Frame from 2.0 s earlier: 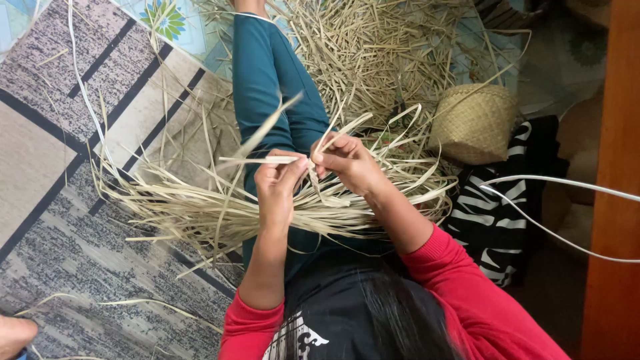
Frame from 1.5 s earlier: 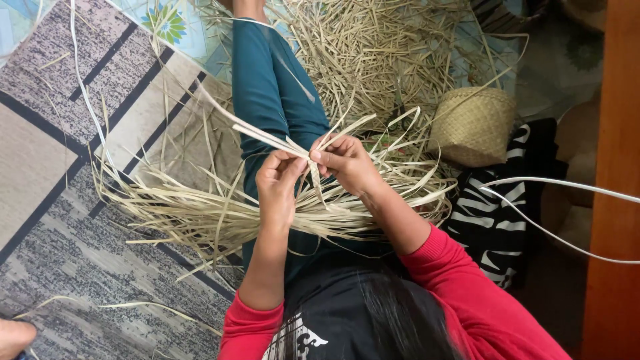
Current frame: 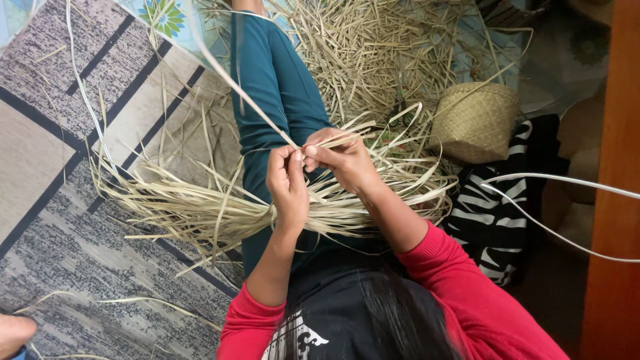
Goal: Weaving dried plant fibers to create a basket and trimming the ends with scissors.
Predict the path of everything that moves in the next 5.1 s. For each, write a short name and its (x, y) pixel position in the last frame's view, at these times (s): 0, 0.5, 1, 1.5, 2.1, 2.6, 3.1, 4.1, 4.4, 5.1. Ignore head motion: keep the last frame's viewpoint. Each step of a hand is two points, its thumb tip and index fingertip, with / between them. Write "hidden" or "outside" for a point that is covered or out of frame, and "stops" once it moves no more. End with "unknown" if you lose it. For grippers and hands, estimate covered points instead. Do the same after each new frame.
small braid of dried fiber strips: (302, 152) (298, 154) (305, 162) (313, 146) (327, 132) (328, 119) (323, 121) (319, 118) (309, 112) (298, 128)
left hand: (295, 152)/(299, 153) (293, 153)/(293, 149) (308, 172)/(307, 173) (310, 153)/(311, 153) (327, 144)/(324, 134) (322, 125)/(326, 124) (309, 116)/(329, 120) (322, 115)/(322, 118) (297, 94)/(302, 102) (287, 115)/(293, 116)
right hand: (307, 148)/(308, 144) (303, 147)/(306, 148) (304, 154)/(308, 149) (312, 127)/(317, 129) (324, 120)/(328, 119) (325, 105)/(329, 103) (317, 105)/(321, 104) (311, 102)/(311, 96) (317, 121)/(314, 124) (308, 140)/(304, 133)

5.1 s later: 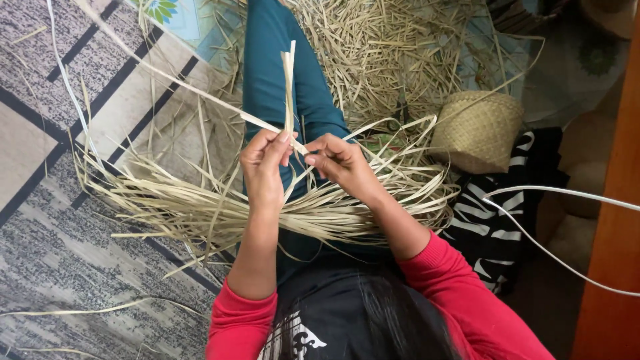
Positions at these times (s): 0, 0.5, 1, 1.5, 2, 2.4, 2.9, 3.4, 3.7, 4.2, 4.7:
left hand: (287, 133)/(293, 134) (300, 141)/(303, 154) (306, 139)/(307, 153) (305, 140)/(308, 148) (314, 144)/(316, 150) (309, 143)/(310, 146) (301, 142)/(300, 142) (310, 148)/(307, 143) (305, 150)/(302, 148) (297, 146)/(298, 148) (303, 154)/(299, 155)
right hand: (308, 159)/(304, 150) (305, 134)/(307, 134) (312, 130)/(313, 134) (310, 130)/(310, 133) (309, 132)/(308, 128) (310, 132)/(309, 129) (310, 133)/(310, 132) (300, 139)/(300, 137) (302, 144)/(305, 142) (308, 143)/(306, 136) (311, 150)/(318, 151)

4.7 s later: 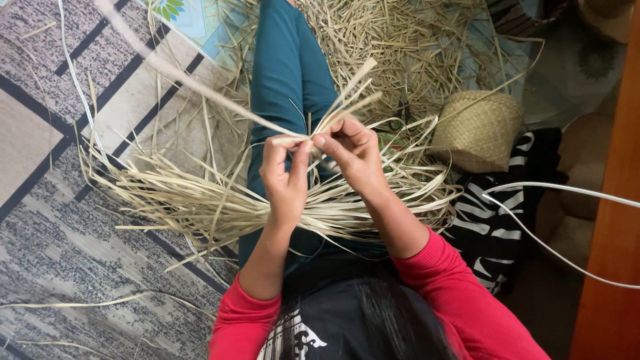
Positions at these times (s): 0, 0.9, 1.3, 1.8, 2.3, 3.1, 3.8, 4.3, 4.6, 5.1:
small braid of dried fiber strips: (311, 141) (314, 146) (313, 150) (316, 154) (323, 147) (318, 154) (320, 147) (323, 148) (324, 152) (325, 158)
left hand: (307, 141)/(303, 144) (310, 144)/(310, 146) (314, 153)/(310, 148) (316, 155)/(298, 130) (319, 147)/(316, 145) (314, 155)/(313, 145) (320, 149)/(317, 148) (322, 150)/(321, 149) (321, 150)/(319, 152) (322, 157)/(319, 155)
right hand: (315, 138)/(321, 140) (316, 145)/(319, 144) (319, 147)/(318, 153) (318, 157)/(319, 154) (326, 135)/(326, 134) (313, 156)/(316, 159) (318, 148)/(319, 147) (323, 147)/(326, 141) (323, 149)/(329, 136) (327, 157)/(332, 151)

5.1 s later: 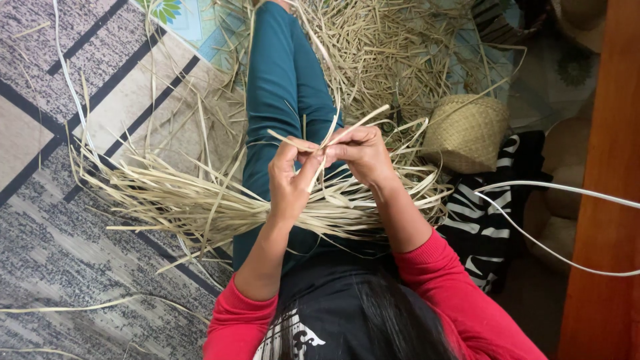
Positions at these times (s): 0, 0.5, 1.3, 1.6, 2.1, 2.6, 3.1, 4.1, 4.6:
right hand: (324, 152)/(329, 146) (321, 147)/(322, 149) (324, 149)/(324, 152) (323, 149)/(326, 151) (327, 158)/(330, 151) (329, 139)/(336, 138) (336, 136)/(336, 135) (318, 148)/(319, 147) (323, 143)/(325, 138)

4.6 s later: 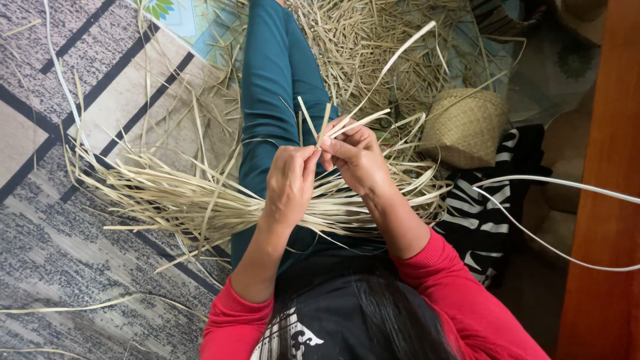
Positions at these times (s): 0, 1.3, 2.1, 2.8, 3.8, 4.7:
small braid of dried fiber strips: (318, 147) (308, 154) (304, 151) (317, 148) (317, 149) (314, 141)
left hand: (319, 152)/(314, 148) (306, 138)/(288, 128) (288, 133)/(272, 120) (324, 158)/(312, 151) (311, 146)/(316, 146) (305, 139)/(305, 135)
right hand: (319, 140)/(321, 134) (311, 151)/(310, 143) (306, 150)/(305, 144) (311, 141)/(312, 136) (315, 142)/(314, 136) (309, 139)/(311, 136)

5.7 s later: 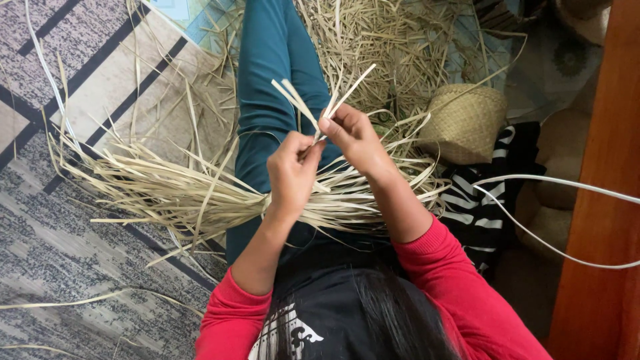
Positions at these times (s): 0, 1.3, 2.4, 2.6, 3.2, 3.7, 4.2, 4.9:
small braid of dried fiber strips: (318, 139) (302, 139) (293, 138) (296, 140) (302, 145) (306, 145) (308, 148) (311, 146)
left hand: (322, 145)/(314, 144) (295, 134)/(298, 128) (291, 134)/(290, 135) (292, 137)/(287, 139) (300, 143)/(296, 143) (303, 143)/(301, 140) (306, 146)/(303, 145) (324, 159)/(306, 150)
right hand: (317, 121)/(318, 126) (301, 135)/(302, 136) (301, 132)/(303, 126) (306, 133)/(305, 130) (306, 142)/(308, 137) (309, 144)/(309, 140) (310, 145)/(310, 141) (313, 137)/(315, 132)

